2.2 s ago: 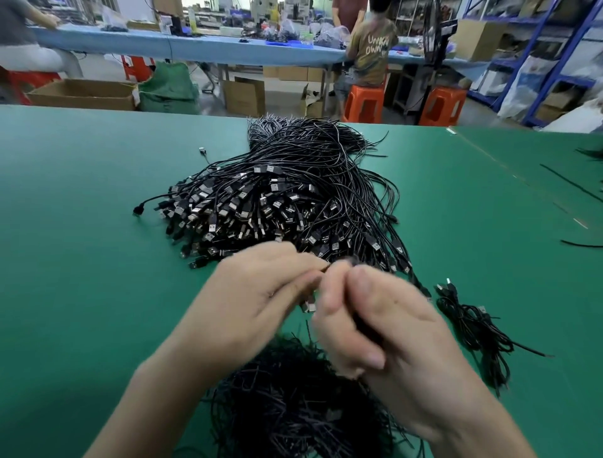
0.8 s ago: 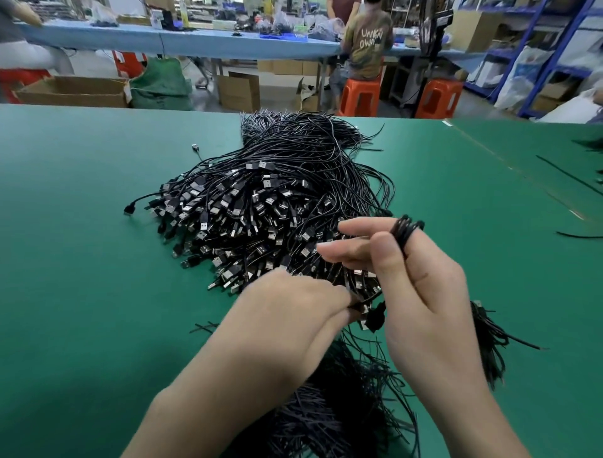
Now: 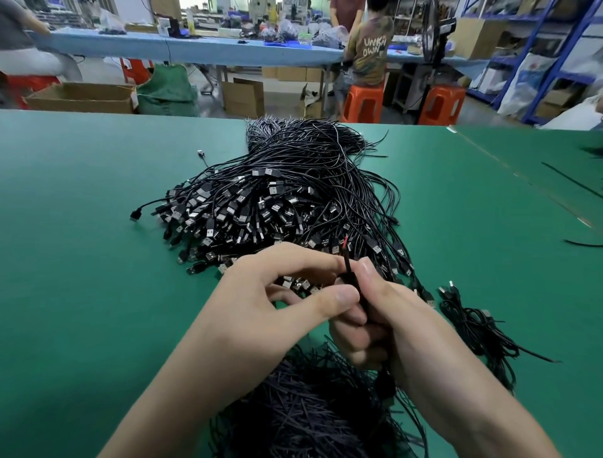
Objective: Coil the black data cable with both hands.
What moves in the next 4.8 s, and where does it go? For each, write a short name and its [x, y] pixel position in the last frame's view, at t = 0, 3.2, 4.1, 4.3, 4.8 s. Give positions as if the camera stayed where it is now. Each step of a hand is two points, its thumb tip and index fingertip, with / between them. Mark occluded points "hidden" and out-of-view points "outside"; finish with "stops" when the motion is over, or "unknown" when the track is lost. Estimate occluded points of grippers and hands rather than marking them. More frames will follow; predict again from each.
black USB data cable: [363, 302] [335, 279] [296, 293] [293, 294] [283, 294]
left hand: [347, 293]/[354, 270] [322, 266]/[331, 290] [285, 239]/[304, 263] [279, 237]/[296, 259] [257, 238]/[274, 250]
right hand: [352, 257]/[356, 328] [313, 286]/[313, 326] [310, 300]/[327, 344] [308, 301]/[322, 344] [302, 313]/[324, 362]

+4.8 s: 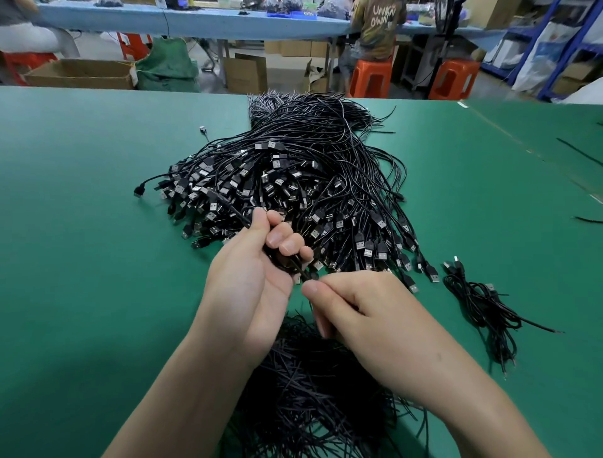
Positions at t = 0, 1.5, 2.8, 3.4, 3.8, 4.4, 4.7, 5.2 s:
black USB data cable: [286, 262] [334, 252] [361, 220] [355, 225] [334, 230] [340, 235] [337, 236] [343, 242]
black twist tie: hidden hidden hidden [309, 316] [323, 244] [336, 259] [351, 255] [354, 247]
left hand: [260, 207]/[277, 218] [328, 239]/[356, 238] [326, 350]/[303, 345] [308, 310]/[298, 320] [320, 241]/[331, 243] [339, 262]/[333, 239] [336, 251]/[337, 252] [336, 243]/[353, 257]
right hand: [305, 279]/[326, 328] [321, 269]/[331, 305] [368, 228]/[378, 266] [358, 235]/[370, 273] [339, 240]/[351, 279] [344, 235]/[345, 279] [339, 244]/[341, 287] [342, 254]/[344, 296]

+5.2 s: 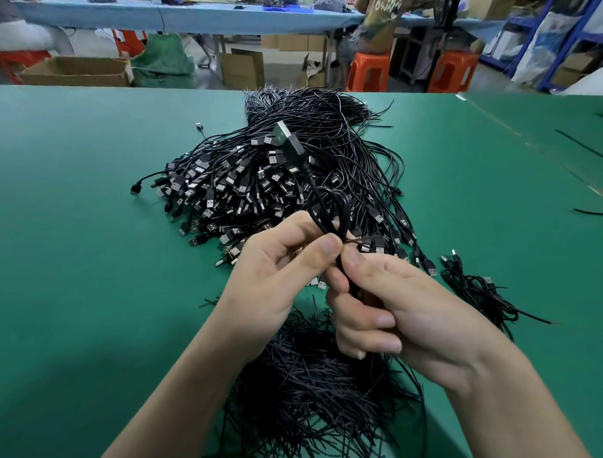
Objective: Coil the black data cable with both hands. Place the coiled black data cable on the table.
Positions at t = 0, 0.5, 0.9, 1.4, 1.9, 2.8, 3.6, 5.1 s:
black USB data cable: [338, 236] [322, 235] [341, 240] [356, 239] [342, 240] [352, 232] [332, 239] [482, 298]
black twist tie: [350, 241] [334, 242] [349, 235] [365, 241] [351, 240] [358, 242] [340, 244] hidden
left hand: [331, 237]/[348, 250] [327, 228]/[343, 256] [345, 239]/[338, 265] [331, 232]/[364, 234] [343, 253]/[350, 217] [349, 260]/[356, 206] [338, 254]/[327, 204] [312, 179]/[290, 205]
right hand: [337, 248]/[339, 290] [339, 244]/[348, 223] [355, 223]/[358, 239] [366, 223]/[364, 236] [358, 226]/[357, 242] [360, 229]/[362, 237] [343, 230]/[345, 243] [462, 254]/[461, 264]

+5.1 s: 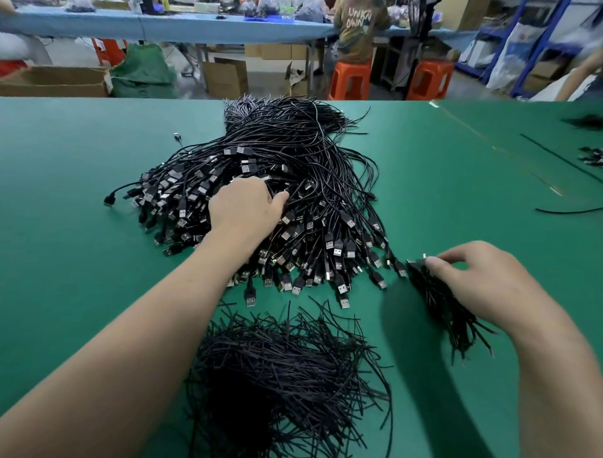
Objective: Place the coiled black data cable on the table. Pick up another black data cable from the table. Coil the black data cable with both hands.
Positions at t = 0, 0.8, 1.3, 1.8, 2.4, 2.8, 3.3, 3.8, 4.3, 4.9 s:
black USB data cable: [443, 297] [407, 303] stops
black USB data cable: [273, 187] [298, 241] [280, 268] [265, 273] [350, 303] [375, 247] [288, 285] [370, 231] [365, 208] [289, 267]
left hand: [285, 187]/[264, 213] [336, 334]/[301, 352] [272, 252]/[304, 246] [270, 270]/[290, 244] [323, 285]/[342, 279] [319, 288]/[347, 260] [282, 234]/[257, 258] [307, 285]/[326, 281] [288, 277]/[291, 298] [276, 227]/[287, 260]
right hand: [426, 256]/[426, 265] [307, 239]/[282, 274] [271, 279]/[252, 308] unknown

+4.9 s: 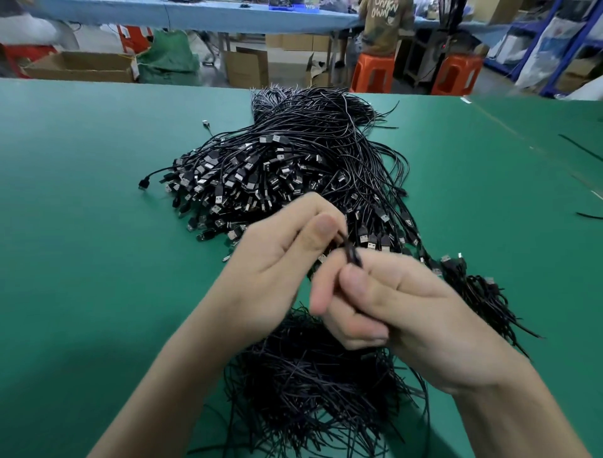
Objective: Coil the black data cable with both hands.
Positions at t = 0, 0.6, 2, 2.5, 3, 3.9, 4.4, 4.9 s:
black USB data cable: [351, 255] [391, 221] [317, 263] [369, 242] [418, 221] [330, 218] [327, 218] [365, 221]
left hand: [336, 214]/[343, 249] [358, 279]/[336, 313] [324, 224]/[315, 236] unknown
right hand: [338, 267]/[308, 300] [368, 221]/[345, 227] [324, 244]/[331, 249] unknown

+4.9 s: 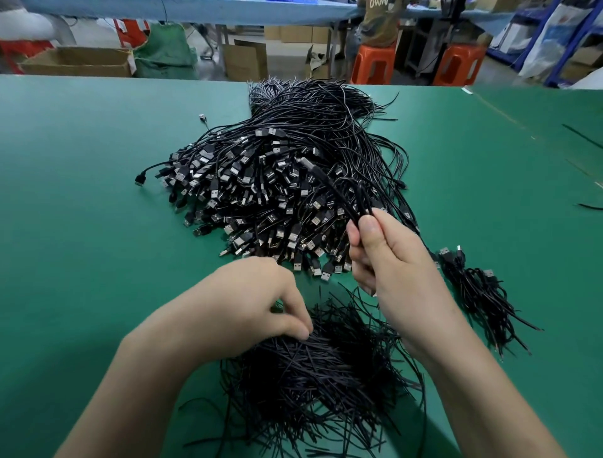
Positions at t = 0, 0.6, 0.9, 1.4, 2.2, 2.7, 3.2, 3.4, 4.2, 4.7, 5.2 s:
black USB data cable: [360, 213] [373, 208] [373, 206] [350, 222] [347, 225] [343, 224] [341, 223] [335, 221] [328, 230] [321, 231] [327, 239]
black twist tie: hidden [311, 342] [299, 272] [335, 222] [335, 224] [330, 223] [351, 239] [348, 234] [339, 224] [333, 222] [334, 240]
left hand: [316, 330]/[319, 327] [312, 327]/[312, 331] [297, 258]/[293, 265] [322, 229]/[320, 232] [329, 227]/[335, 222] [330, 232]/[323, 208] [332, 232]/[317, 200] [329, 234]/[317, 203] [322, 224]/[322, 199] [328, 219]/[315, 202] [329, 242]/[340, 222]
right hand: [360, 216]/[350, 250] [373, 210]/[364, 244] [374, 208]/[365, 245] [351, 216]/[341, 253] [347, 217]/[334, 257] [347, 215]/[334, 256] [345, 216]/[340, 264] [340, 219]/[329, 264] [331, 237]/[328, 267] [325, 234]/[318, 271] [342, 232]/[344, 236]

